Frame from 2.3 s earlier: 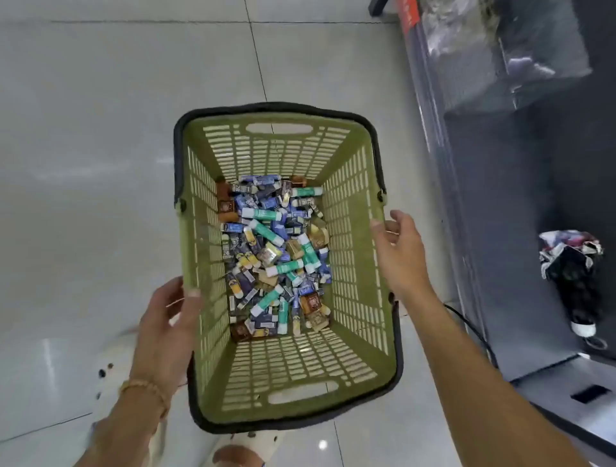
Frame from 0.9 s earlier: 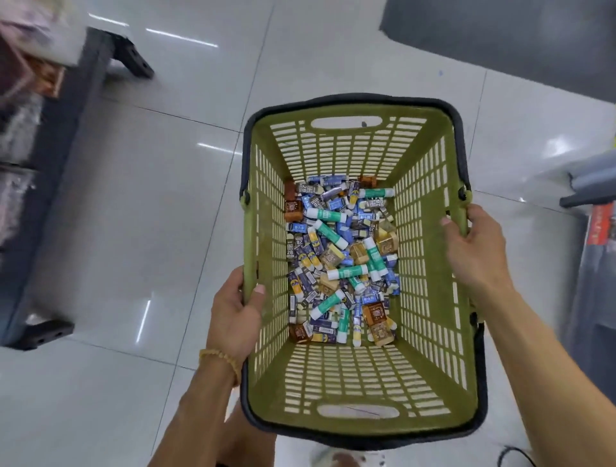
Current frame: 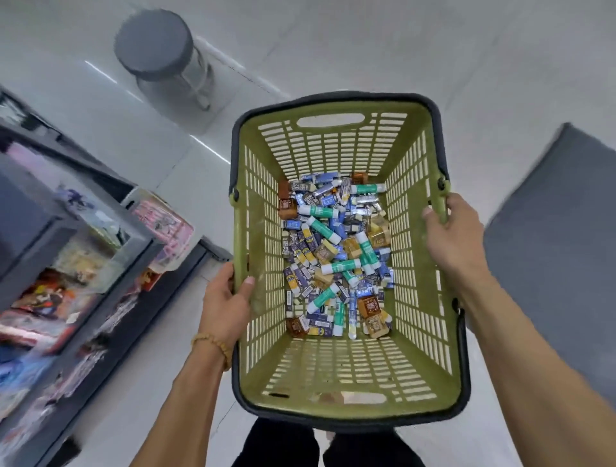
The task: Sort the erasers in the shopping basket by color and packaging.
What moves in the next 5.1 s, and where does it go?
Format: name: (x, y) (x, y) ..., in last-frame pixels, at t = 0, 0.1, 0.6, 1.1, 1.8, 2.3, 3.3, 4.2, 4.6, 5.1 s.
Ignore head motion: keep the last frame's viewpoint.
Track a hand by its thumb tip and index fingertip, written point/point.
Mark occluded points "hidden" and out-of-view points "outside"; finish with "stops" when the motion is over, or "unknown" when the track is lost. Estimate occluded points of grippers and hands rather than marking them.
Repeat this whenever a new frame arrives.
green shopping basket: (345, 260) (348, 215) (317, 0) outside outside outside (47, 41) (25, 22) (86, 61) (86, 61)
left hand: (252, 278)/(258, 263) (253, 221)/(258, 203) outside outside outside outside (47, 9)/(50, 17) outside (37, 55)/(37, 60) (51, 63)/(47, 71)
right hand: (429, 207)/(428, 203) (424, 136)/(422, 134) outside outside outside outside outside outside (33, 30)/(39, 35) (56, 55)/(53, 58)

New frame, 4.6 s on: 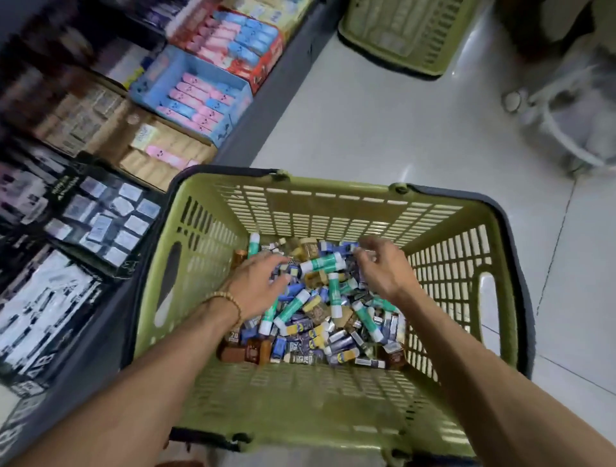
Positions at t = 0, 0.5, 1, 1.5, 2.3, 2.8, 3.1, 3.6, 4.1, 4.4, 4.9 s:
left hand: (288, 274)/(288, 258) (296, 274)/(290, 250) (285, 285)/(270, 251) (286, 294)/(278, 258) (286, 333)/(288, 309) (273, 332)/(271, 321) (277, 337)/(274, 290) (298, 360)/(307, 331) (289, 325)/(287, 303) (288, 324)/(282, 289) (309, 402)/(309, 362)
right hand: (354, 247)/(357, 240) (317, 282)/(322, 256) (297, 285)/(300, 268) (289, 289)/(293, 262) (314, 324)/(310, 314) (280, 326)/(273, 291) (284, 331)/(284, 303) (333, 352)/(332, 332) (290, 333)/(295, 295) (293, 355)/(296, 327) (341, 383)/(333, 364)

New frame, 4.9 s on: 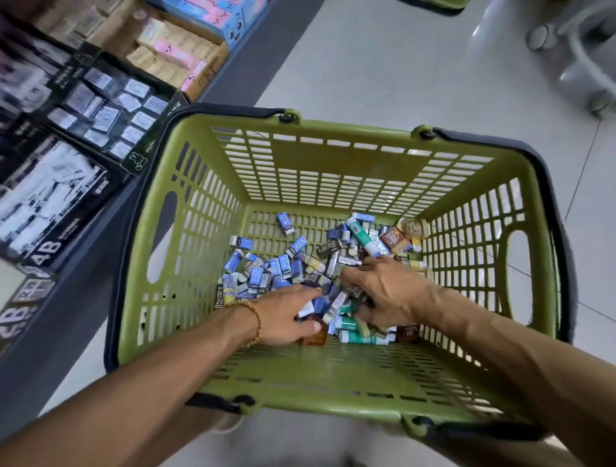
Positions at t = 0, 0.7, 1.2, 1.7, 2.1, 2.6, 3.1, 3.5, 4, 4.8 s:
blue eraser: hidden (292, 227) (283, 222) (287, 219) (282, 224) (277, 222) (272, 220) hidden hidden (257, 215)
blue eraser: hidden (298, 245) (297, 246) (295, 239) (294, 233) (298, 222) (283, 220) (271, 218) (269, 217) (266, 216)
black 2B eraser: hidden hidden (310, 223) (308, 224) (308, 224) (297, 220) (285, 215) (278, 212) stops
blue eraser: hidden hidden hidden (320, 213) (307, 217) (299, 213) (292, 208) (285, 211) stops
left hand: (320, 321)/(321, 288) (310, 251)/(297, 222) (298, 237)/(293, 221) (301, 229)/(291, 214) (301, 245)/(293, 215) (304, 236)/(301, 205) (285, 239)/(283, 207) (270, 234)/(268, 210) (295, 251)/(294, 226) (285, 273)/(287, 258)
right hand: (355, 306)/(346, 288) (323, 253)/(322, 241) (312, 227)/(323, 224) (327, 228)/(332, 228) (307, 231)/(315, 229) (315, 247)/(318, 246) (303, 226)/(305, 224) (292, 233)/(292, 225) (311, 265)/(305, 252) (295, 260)/(301, 262)

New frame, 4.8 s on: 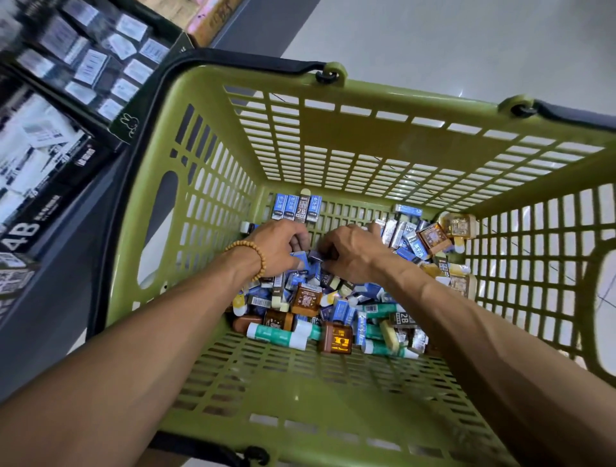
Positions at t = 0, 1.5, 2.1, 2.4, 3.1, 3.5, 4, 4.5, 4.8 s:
purple and yellow eraser: hidden (319, 206) (315, 211) (313, 208) (303, 207) stops
blue eraser: hidden (354, 212) (329, 211) (322, 213) (316, 204) stops
blue eraser: hidden hidden hidden hidden hidden (369, 219) (346, 214) (326, 206) (326, 206)
blue eraser: hidden hidden hidden hidden hidden hidden (308, 267) (313, 226) (351, 213)
left hand: (303, 267)/(307, 251) (329, 253)/(337, 237) (315, 227)/(301, 197) (311, 226)/(306, 197) (311, 219)/(306, 197) (326, 268)/(328, 241) (306, 273)/(319, 250) (314, 223)/(314, 210) (347, 219)/(342, 209)
right hand: (315, 253)/(323, 255) (355, 216)/(358, 229) (334, 207)/(332, 213) (329, 218)/(328, 218) (347, 206)/(345, 208) (365, 225)/(370, 219) (345, 211)/(355, 226) (339, 202)/(335, 215) (352, 227)/(353, 227)

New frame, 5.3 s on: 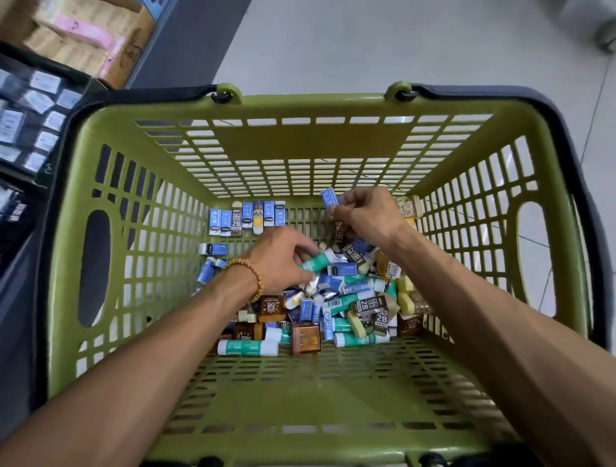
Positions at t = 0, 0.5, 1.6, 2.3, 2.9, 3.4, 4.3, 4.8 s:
blue eraser: (329, 198) (324, 205) (290, 209) stops
black 2B eraser: hidden (295, 272) (281, 230) (372, 199) (376, 200) (330, 215) (312, 216) (312, 216)
black 2B eraser: hidden hidden hidden (345, 221) (335, 216) (318, 221) (299, 212) (299, 212)
black 2B eraser: hidden hidden hidden hidden hidden hidden (317, 242) (323, 216)
green glue stick: (320, 261) (320, 294) stops
left hand: (315, 277)/(321, 254) (287, 277)/(296, 249) (279, 247)/(276, 235) (353, 238)/(342, 211) (342, 225)/(338, 209) (322, 224)/(311, 201) (317, 248)/(309, 228) (294, 251)/(292, 231)
right hand: (329, 208)/(334, 212) (326, 214)/(331, 219) (299, 200)/(303, 221) (374, 192)/(373, 207) (376, 192)/(374, 208) (331, 212)/(334, 219) (323, 245)/(328, 243) (335, 209)/(334, 221)

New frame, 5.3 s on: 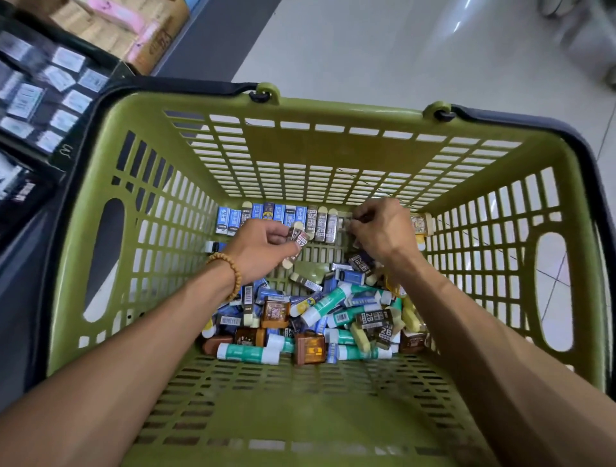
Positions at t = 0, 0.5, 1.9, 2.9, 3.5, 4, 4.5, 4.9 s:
black 2B eraser: (297, 238) (307, 235) (280, 233) (224, 215) stops
black 2B eraser: hidden hidden (295, 249) (225, 274) (283, 245) (288, 246) (279, 256) (278, 273)
left hand: (300, 244)/(291, 229) (311, 245)/(306, 231) (297, 248)/(286, 236) (230, 280)/(225, 269) (245, 275)/(245, 251) (254, 313)/(247, 267) (250, 320)/(253, 290) (239, 336)/(249, 299)
right hand: (351, 219)/(351, 218) (349, 235)/(366, 230) (297, 240)/(297, 245) (218, 224)/(231, 226) (284, 241)/(285, 250) (284, 243)/(296, 228) (276, 254)/(283, 233) (271, 275)/(279, 253)

